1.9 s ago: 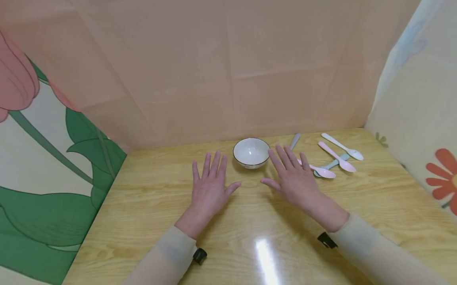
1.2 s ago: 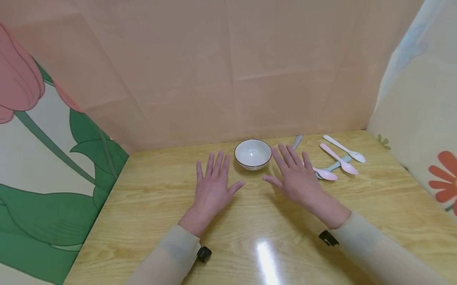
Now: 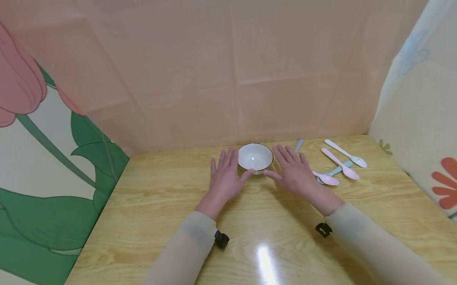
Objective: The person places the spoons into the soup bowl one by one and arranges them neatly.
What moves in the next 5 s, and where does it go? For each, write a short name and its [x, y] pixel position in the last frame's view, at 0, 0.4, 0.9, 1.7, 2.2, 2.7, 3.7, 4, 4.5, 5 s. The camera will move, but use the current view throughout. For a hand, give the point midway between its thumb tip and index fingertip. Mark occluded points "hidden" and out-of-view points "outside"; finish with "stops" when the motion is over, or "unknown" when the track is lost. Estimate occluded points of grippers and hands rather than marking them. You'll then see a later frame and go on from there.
white bowl with dark rim: [255, 158] [255, 158] [255, 158] [255, 159] [254, 162] [253, 165] [246, 173] stops

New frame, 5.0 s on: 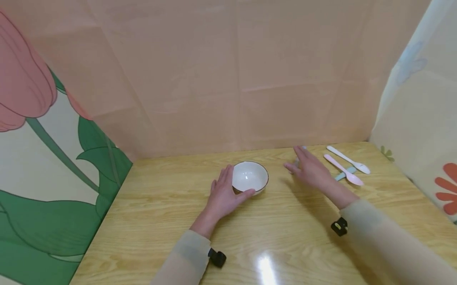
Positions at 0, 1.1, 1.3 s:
right hand: [298, 154] [312, 148] [312, 149]

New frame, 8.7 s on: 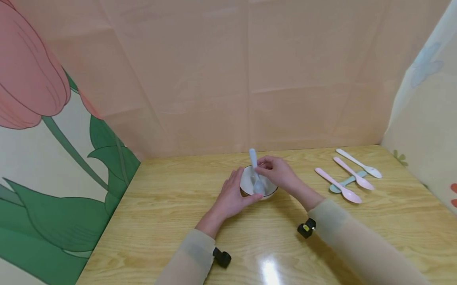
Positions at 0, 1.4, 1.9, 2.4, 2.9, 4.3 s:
right hand: [264, 167] [264, 170] [270, 169] [271, 169] [273, 167] [326, 158]

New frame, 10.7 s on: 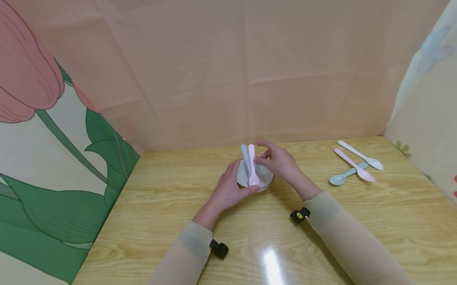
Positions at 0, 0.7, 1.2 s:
right hand: [264, 151] [269, 150] [282, 147]

